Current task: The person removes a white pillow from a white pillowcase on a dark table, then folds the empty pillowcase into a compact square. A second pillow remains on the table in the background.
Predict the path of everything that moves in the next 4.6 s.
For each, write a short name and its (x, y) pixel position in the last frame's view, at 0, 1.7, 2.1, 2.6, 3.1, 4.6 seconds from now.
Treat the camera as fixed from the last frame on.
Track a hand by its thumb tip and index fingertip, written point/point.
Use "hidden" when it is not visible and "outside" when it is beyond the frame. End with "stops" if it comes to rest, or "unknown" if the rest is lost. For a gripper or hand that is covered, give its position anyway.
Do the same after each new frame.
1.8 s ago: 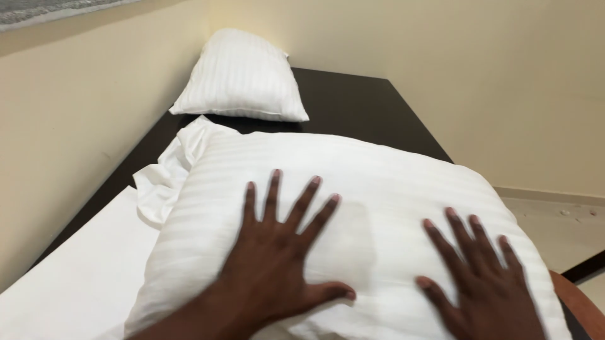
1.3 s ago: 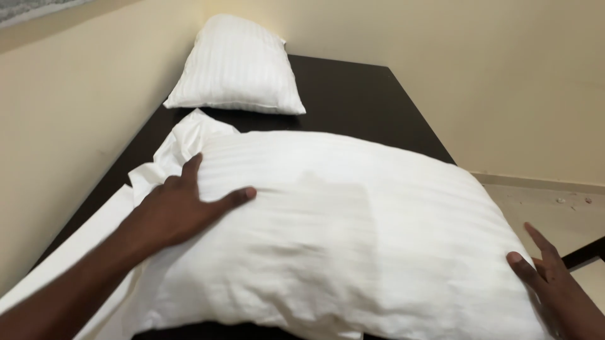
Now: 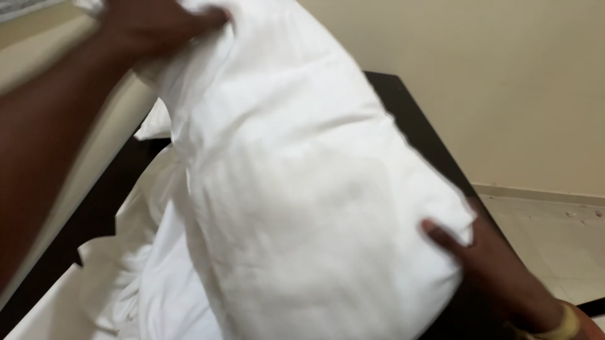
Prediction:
white striped pillow: (302, 175) (122, 36) (106, 44) (135, 224) stops
white pillowcase: (156, 260) (156, 260) (156, 260) (156, 260) outside outside
right hand: (425, 258)/(450, 241) outside (224, 20)/(258, 15) (292, 230)/(311, 196) (333, 278)/(331, 241) outside/(372, 287)

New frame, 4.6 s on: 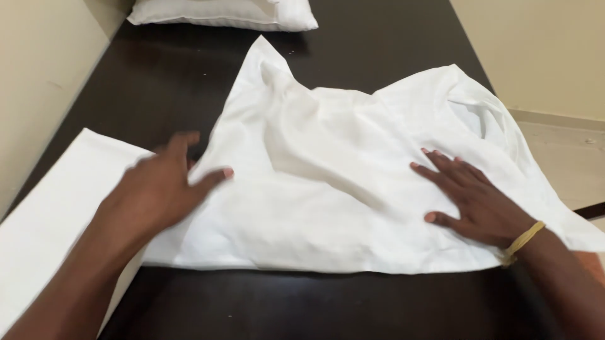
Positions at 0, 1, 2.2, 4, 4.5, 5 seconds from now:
white pillowcase: (345, 184) (362, 223) (361, 213) (303, 209) (274, 192) (301, 203)
left hand: (228, 179)/(192, 142) (238, 113)/(234, 110) (288, 222)/(271, 161) (132, 107)/(128, 102) (414, 273)/(407, 196) (481, 269)/(499, 244)
right hand: (424, 218)/(414, 165) (415, 137)/(422, 107) (364, 224)/(385, 176) (427, 217)/(438, 181) (482, 219)/(495, 190) (494, 206)/(516, 165)

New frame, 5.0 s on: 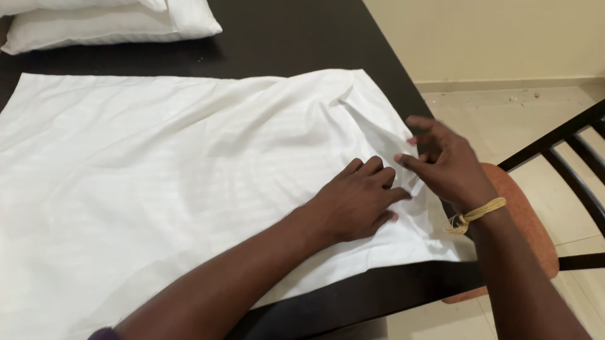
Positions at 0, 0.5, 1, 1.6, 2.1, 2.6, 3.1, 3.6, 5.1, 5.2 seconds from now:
white pillowcase: (208, 194) (202, 196) (192, 198) (194, 206) (187, 212) (201, 202) (197, 185) (197, 185) (242, 179) (243, 170)
left hand: (394, 220)/(407, 195) (415, 236)/(423, 225) (418, 255)/(427, 252) (439, 294)/(462, 280) (433, 291)/(450, 278) (432, 307)/(434, 280) (397, 278)/(417, 255) (219, 173)/(194, 133) (132, 83)/(126, 69) (133, 83)/(127, 68)
right hand: (399, 162)/(413, 121) (381, 134)/(376, 124) (356, 135)/(357, 117) (367, 101)/(363, 108) (364, 89)/(365, 91) (356, 99)/(372, 82) (339, 127)/(348, 98) (315, 156)/(317, 118) (375, 96)/(367, 74) (374, 93)/(369, 73)

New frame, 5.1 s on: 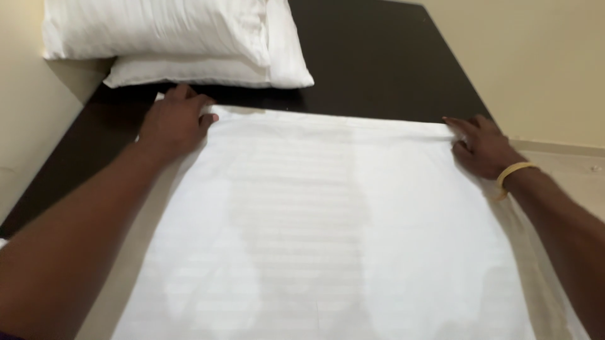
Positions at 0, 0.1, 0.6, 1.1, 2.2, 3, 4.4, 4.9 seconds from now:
white pillowcase: (317, 236) (318, 226) (326, 214) (333, 221) (330, 242) (334, 236) (329, 211) (338, 216)
left hand: (212, 114)/(208, 99) (213, 114)/(209, 98) (202, 72)/(195, 67) (202, 139)/(180, 110) (176, 333)/(184, 323) (284, 217)/(247, 163) (276, 169)/(244, 129) (250, 212)/(207, 166)
right hand: (457, 145)/(450, 120) (456, 142)/(452, 119) (466, 107)/(484, 102) (534, 135)/(531, 111) (549, 318)/(508, 268) (467, 222)/(477, 183) (431, 188)/(455, 158) (472, 223)/(488, 189)

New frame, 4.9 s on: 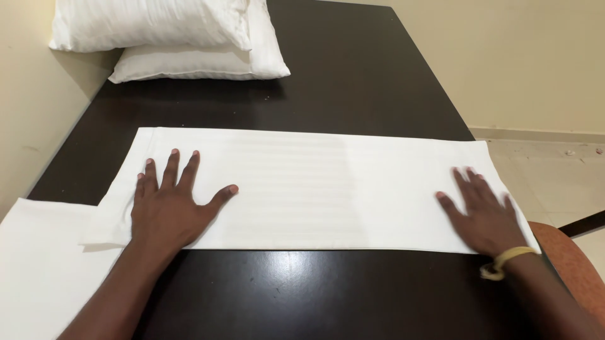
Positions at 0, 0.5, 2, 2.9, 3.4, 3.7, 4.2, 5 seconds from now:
white pillowcase: (312, 191) (312, 191) (327, 187) (293, 196) (331, 188) (331, 181) (335, 187) (351, 194)
left hand: (235, 192)/(195, 152) (268, 220)/(242, 172) (162, 139)/(125, 124) (201, 165)/(198, 101) (268, 138)/(263, 107) (276, 139)/(264, 115) (312, 158)/(286, 127) (289, 162)/(285, 138)
right hand: (441, 197)/(456, 167) (386, 228)/(390, 189) (241, 182)/(262, 142) (227, 108)/(231, 111) (294, 130)/(277, 135) (320, 129)/(303, 135) (345, 135)/(333, 142) (290, 157)/(289, 134)

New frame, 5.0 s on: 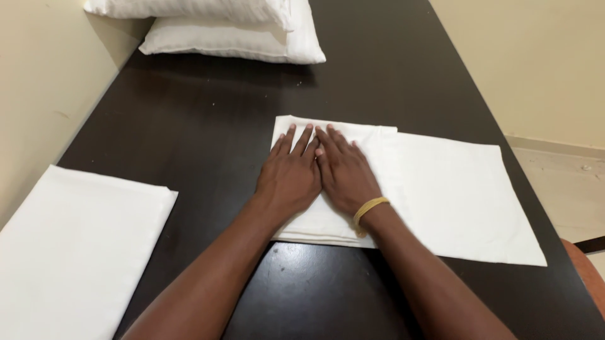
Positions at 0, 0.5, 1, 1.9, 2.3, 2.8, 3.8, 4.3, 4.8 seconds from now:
white pillowcase: (397, 187) (397, 187) (397, 187) (397, 187) (397, 187) (397, 187) (396, 220) (487, 234) (478, 222)
left hand: (318, 158)/(315, 132) (324, 169)/(304, 126) (334, 187)/(322, 148) (385, 212)/(357, 154) (375, 220)/(357, 168) (350, 208)/(324, 157) (257, 182)/(255, 136) (345, 165)/(343, 106) (494, 166)/(437, 127)
right hand: (320, 153)/(320, 129) (356, 164)/(378, 138) (359, 197)/(378, 162) (390, 193)/(389, 161) (387, 204)/(395, 170) (354, 196)/(373, 157) (347, 197)/(367, 160) (350, 200)/(370, 162) (534, 138)/(457, 139)

